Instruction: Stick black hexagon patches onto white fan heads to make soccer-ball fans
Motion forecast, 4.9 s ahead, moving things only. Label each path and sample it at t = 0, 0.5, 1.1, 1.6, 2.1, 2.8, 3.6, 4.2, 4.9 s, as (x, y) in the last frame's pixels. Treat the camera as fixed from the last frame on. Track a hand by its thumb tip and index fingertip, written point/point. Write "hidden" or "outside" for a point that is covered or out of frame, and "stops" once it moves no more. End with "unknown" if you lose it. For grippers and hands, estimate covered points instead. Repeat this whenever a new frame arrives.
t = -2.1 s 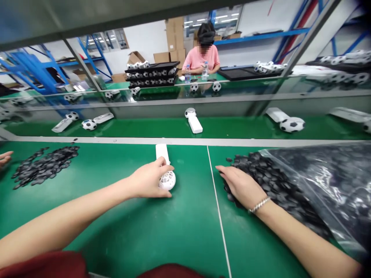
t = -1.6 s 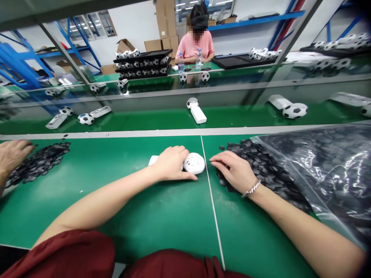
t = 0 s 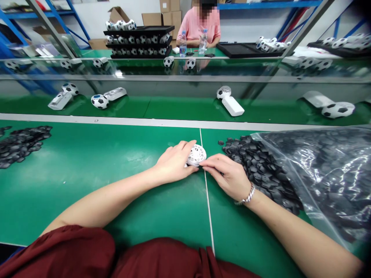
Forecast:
white handheld soccer-ball fan: (188, 157) (189, 159) (191, 158) (185, 154) (184, 152) (184, 152) (182, 149) (184, 152) (186, 153)
black hexagon patch: (201, 164) (200, 167) (198, 166) (189, 163) (187, 160) (187, 161) (187, 163) stops
black hexagon patch: hidden hidden hidden hidden hidden (213, 166) (208, 163) (204, 167) (200, 168)
left hand: (198, 167)/(196, 142) (204, 171)/(200, 145) (202, 169)/(201, 148) (181, 159)/(201, 146) (179, 155)/(201, 146) (196, 173)/(202, 145) (206, 168)/(204, 165) (201, 176)/(200, 148) (204, 172)/(204, 152)
right hand: (207, 167)/(199, 165) (205, 168)/(201, 163) (202, 165)/(203, 150) (216, 165)/(216, 164) (216, 169)/(215, 168) (217, 169)/(218, 170) (213, 166)/(202, 159) (207, 168)/(205, 168) (202, 168)/(204, 154)

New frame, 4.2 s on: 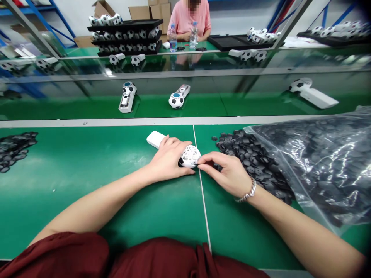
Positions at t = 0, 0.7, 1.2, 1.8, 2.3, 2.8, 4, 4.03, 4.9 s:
white handheld soccer-ball fan: (177, 151) (179, 151) (180, 152) (184, 150) (185, 150) (186, 151) (188, 149) (188, 149) (192, 148)
black hexagon patch: (197, 164) (194, 165) (192, 166) (184, 167) (181, 166) (180, 166) (181, 165) (181, 165) hidden
black hexagon patch: hidden hidden hidden (205, 160) (203, 160) (199, 159) (193, 166) (193, 167) (182, 162)
left hand: (195, 174)/(193, 145) (198, 170)/(197, 149) (197, 176)/(197, 149) (190, 175)/(201, 155) (184, 174)/(201, 154) (192, 176)/(201, 154) (192, 171)/(200, 154) (193, 172)/(201, 154) (183, 169)/(195, 149)
right hand: (201, 165)/(198, 165) (196, 165)/(197, 151) (203, 162)/(204, 159) (204, 162)/(204, 159) (205, 161)/(204, 161) (205, 160)/(202, 160) (200, 158)/(204, 160) (202, 157)/(206, 158) (218, 157)/(217, 157)

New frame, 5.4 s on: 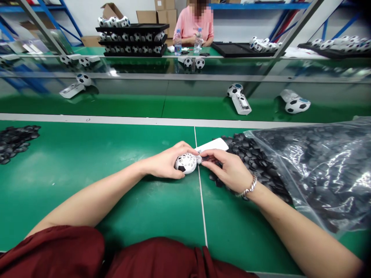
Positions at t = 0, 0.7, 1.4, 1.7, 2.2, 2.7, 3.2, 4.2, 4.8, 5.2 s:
white handheld soccer-ball fan: (198, 156) (200, 155) (200, 155) (199, 153) (185, 139) (145, 67) (211, 85) stops
white handheld soccer-ball fan: (77, 86) (77, 86) (77, 86) (77, 86) (77, 86) (77, 86) (125, 68) (159, 104) (182, 153) (185, 153)
black hexagon patch: (181, 168) (181, 167) (183, 168) (182, 167) (172, 150) hidden hidden hidden hidden hidden
black hexagon patch: (205, 159) (195, 167) (194, 168) (194, 165) (185, 149) hidden hidden hidden hidden hidden
left hand: (181, 174)/(200, 156) (194, 173)/(199, 156) (195, 170)/(199, 156) (193, 169)/(198, 156) (184, 159)/(187, 137) (163, 108)/(157, 94) (139, 90)/(128, 82) (146, 128)/(146, 111) (168, 161)/(170, 144) (181, 166)/(183, 135)
right hand: (204, 162)/(199, 157) (200, 166)/(196, 167) (197, 167)/(200, 169) (194, 164)/(203, 165) (203, 160)/(204, 160) (199, 163)/(197, 162) (199, 166)/(195, 161) (205, 174)/(204, 160) (212, 165)/(211, 167) (208, 166)/(204, 167)

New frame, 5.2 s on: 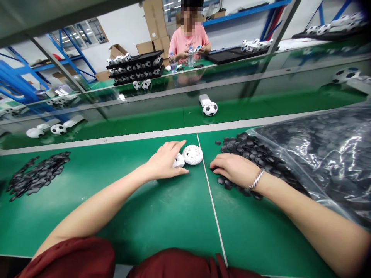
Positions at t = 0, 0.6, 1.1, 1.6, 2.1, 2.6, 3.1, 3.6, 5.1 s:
white handheld soccer-ball fan: (183, 158) (184, 161) (183, 166) (183, 167) (185, 167) (186, 158) (185, 158) (185, 158) (189, 152)
black hexagon patch: hidden hidden (207, 163) (202, 168) (201, 168) (194, 170) (193, 168) (192, 167) hidden
black hexagon patch: hidden hidden hidden hidden hidden hidden (212, 161) (207, 168) (196, 170)
left hand: (188, 172)/(187, 143) (197, 170)/(197, 145) (202, 173)/(198, 147) (205, 173)/(200, 149) (204, 171)/(201, 151) (184, 165)/(204, 151) (185, 163)/(203, 151) (204, 178)/(202, 150) (200, 177)/(206, 153)
right hand: (215, 169)/(212, 170) (216, 168)/(217, 171) (210, 163)/(208, 164) (205, 168)/(206, 169) (204, 167)/(202, 154) (222, 168)/(220, 168) (215, 163)/(210, 161) (210, 167)/(207, 169) (217, 171)/(216, 169)

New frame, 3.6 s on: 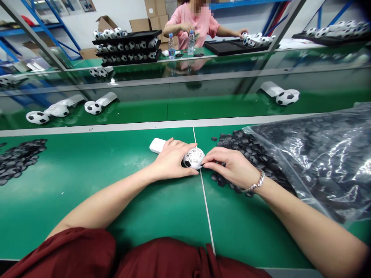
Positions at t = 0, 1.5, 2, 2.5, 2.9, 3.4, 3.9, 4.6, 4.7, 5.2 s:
white handheld soccer-ball fan: (183, 154) (186, 148) (190, 149) (192, 148) (192, 149) (192, 148) (193, 148) (192, 148) (193, 148) (198, 151)
black hexagon patch: (202, 164) (191, 165) (186, 166) (186, 166) (186, 166) (186, 165) (187, 166) hidden hidden hidden
black hexagon patch: hidden (209, 163) (206, 161) (207, 155) (205, 159) (198, 167) (198, 167) (194, 166) (192, 165) (183, 165)
left hand: (198, 174)/(198, 146) (194, 173)/(202, 148) (188, 171)/(206, 155) (199, 175)/(206, 156) (197, 173)/(204, 153) (201, 174)/(204, 154) (199, 172)/(206, 157) (195, 170)/(196, 148) (194, 170)/(196, 151) (189, 171)/(199, 151)
right hand: (205, 164)/(202, 166) (211, 167)/(210, 165) (207, 164)/(204, 160) (206, 158)/(202, 153) (207, 160)/(206, 161) (203, 167)/(202, 168) (198, 166)/(203, 166) (217, 157)/(216, 156) (216, 157)/(216, 157) (222, 155)/(210, 153)

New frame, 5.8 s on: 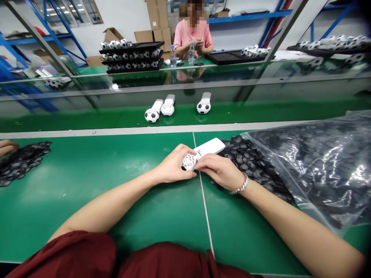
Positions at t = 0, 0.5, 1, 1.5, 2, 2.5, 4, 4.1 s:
white handheld soccer-ball fan: (200, 154) (200, 154) (201, 153) (147, 99) (180, 110) stops
white handheld soccer-ball fan: (168, 106) (168, 106) (168, 106) (168, 106) (212, 99) (218, 87) (177, 169) (176, 160)
left hand: (195, 175)/(197, 156) (195, 170)/(198, 156) (195, 168)/(198, 157) (144, 113)/(140, 107) (201, 111)/(209, 97) (206, 101)/(213, 87) (187, 178)/(182, 148) (186, 167)/(181, 142)
right hand: (201, 168)/(195, 171) (198, 166)/(198, 163) (195, 164)/(199, 163) (212, 156)/(213, 149) (216, 153)/(213, 152) (218, 152)/(213, 153) (205, 159)/(202, 158) (206, 158)/(201, 157)

